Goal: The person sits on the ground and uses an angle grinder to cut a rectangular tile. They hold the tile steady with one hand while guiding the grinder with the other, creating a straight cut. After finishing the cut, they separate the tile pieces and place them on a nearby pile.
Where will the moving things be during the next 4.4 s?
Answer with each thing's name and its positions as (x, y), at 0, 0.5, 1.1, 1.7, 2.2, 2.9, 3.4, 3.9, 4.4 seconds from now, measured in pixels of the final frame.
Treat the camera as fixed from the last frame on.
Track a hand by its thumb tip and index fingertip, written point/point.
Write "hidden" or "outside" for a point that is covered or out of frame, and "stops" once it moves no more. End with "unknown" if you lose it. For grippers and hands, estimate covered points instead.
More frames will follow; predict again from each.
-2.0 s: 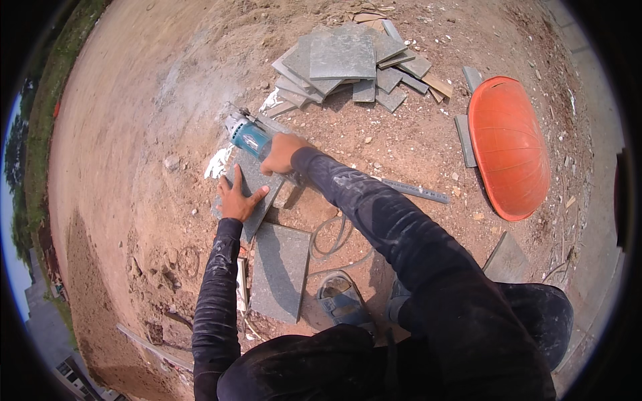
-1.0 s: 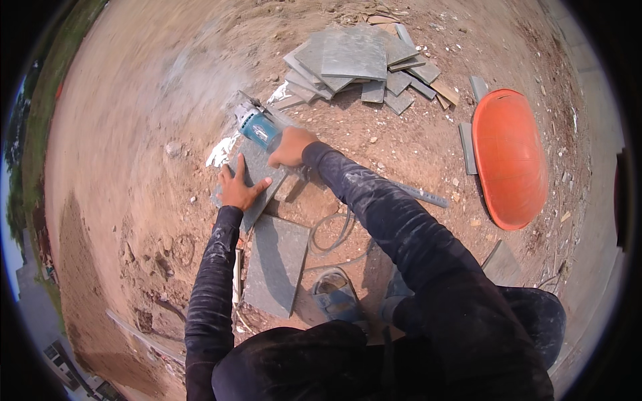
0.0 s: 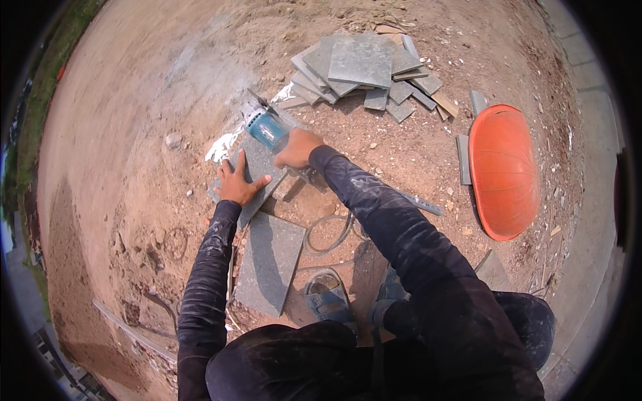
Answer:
right hand: (281, 165)/(298, 144) (282, 167)/(297, 150) (282, 165)/(296, 149) (282, 166)/(297, 150) (285, 169)/(297, 152) (286, 170)/(301, 152) stops

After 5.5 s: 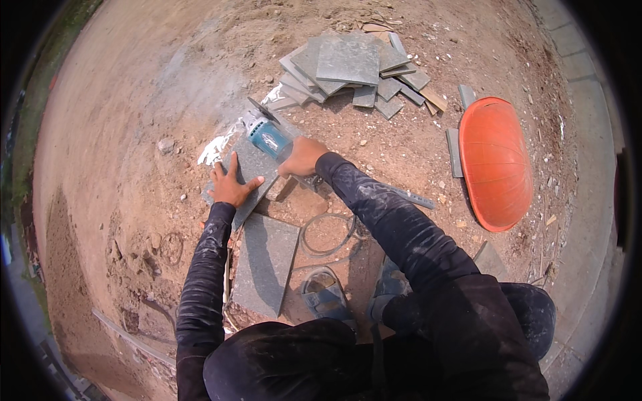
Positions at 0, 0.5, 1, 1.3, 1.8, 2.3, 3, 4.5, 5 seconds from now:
teal angle grinder: (270, 139) (272, 141) (272, 142) (274, 143) (275, 143) (276, 145) (277, 146) (282, 151) (284, 154)
right hand: (286, 175)/(301, 156) (288, 177)/(301, 157) (289, 178)/(303, 158) (290, 179)/(304, 160) (293, 181)/(305, 160) (293, 181)/(306, 162) (294, 181)/(308, 163) (299, 187)/(311, 166) (301, 190)/(314, 167)

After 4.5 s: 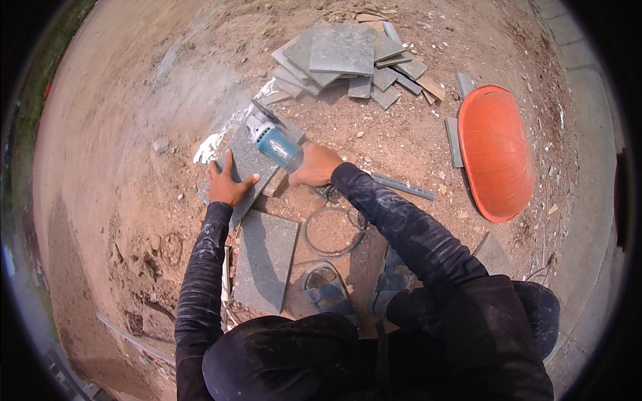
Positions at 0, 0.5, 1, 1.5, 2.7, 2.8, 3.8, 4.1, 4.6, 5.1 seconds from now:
teal angle grinder: (278, 146) (279, 149) (281, 150) (283, 150) (287, 154) stops
right hand: (297, 182)/(308, 159) (298, 186)/(311, 161) (298, 186)/(312, 161) (301, 188)/(315, 163) (306, 192)/(316, 163) (305, 191)/(317, 163) stops

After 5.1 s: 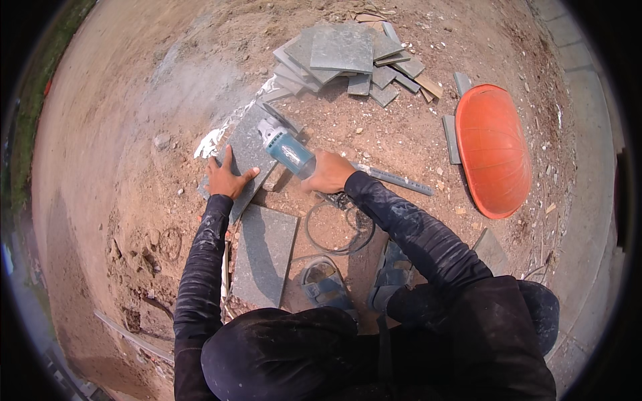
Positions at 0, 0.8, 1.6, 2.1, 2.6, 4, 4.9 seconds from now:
teal angle grinder: (289, 151) (288, 149) (289, 150) (313, 143) (319, 109) (324, 109) (415, 98)
gray rectangular tile: (246, 159) (243, 160) (243, 160) (252, 157) (228, 178) (173, 229) (173, 229)
gray rectangular tile: (265, 255) (265, 255) (265, 255) (265, 255) (265, 255) (265, 256) (254, 153)
left hand: (258, 172)/(228, 146) (256, 172)/(228, 146) (256, 172)/(228, 146) (235, 162)/(214, 160) (197, 190)/(205, 201) (294, 271)/(256, 247) (268, 178)/(238, 156)
right hand: (307, 190)/(320, 162) (307, 187)/(319, 163) (306, 190)/(320, 164) (325, 181)/(333, 160) (336, 151)/(340, 140) (362, 143)/(355, 128) (426, 148)/(420, 123)

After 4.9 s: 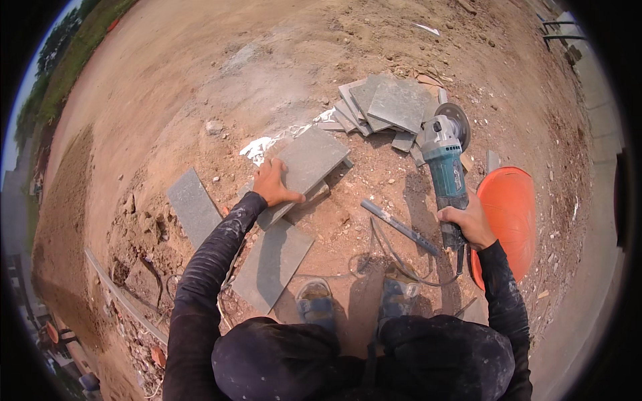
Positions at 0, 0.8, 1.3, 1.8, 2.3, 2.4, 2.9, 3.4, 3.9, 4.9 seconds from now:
teal angle grinder: (445, 168) (420, 135) (335, 143) (304, 143) (303, 142) (303, 142) (304, 143) (305, 145) (307, 149) (310, 156)
left hand: (300, 198)/(280, 170) (290, 205)/(282, 160) (302, 182)/(272, 155) (299, 185)/(273, 155) unknown
right hand: (442, 214)/(444, 191) (427, 191)/(429, 164) (343, 186)/(357, 161) (305, 180)/(325, 161) (304, 176)/(325, 159) (304, 177)/(325, 160) (305, 177)/(326, 160) (305, 181)/(325, 166) (303, 185)/(328, 169) (310, 191)/(330, 176)

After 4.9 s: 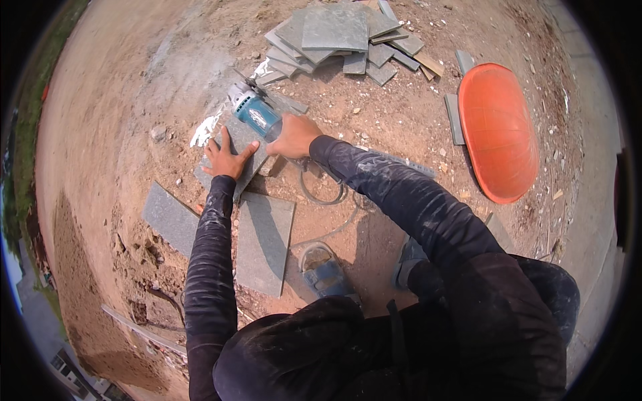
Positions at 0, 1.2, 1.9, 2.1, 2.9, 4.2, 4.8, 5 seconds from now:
teal angle grinder: (258, 115) (266, 122) (271, 126) (271, 126) (277, 130) (287, 138) (290, 141) (291, 141)
right hand: (270, 152)/(289, 128) (281, 159)/(297, 134) (288, 163)/(305, 138) (288, 165)/(304, 141) (294, 171)/(309, 146) (304, 179)/(319, 153) (309, 180)/(323, 148) (310, 180)/(323, 149)

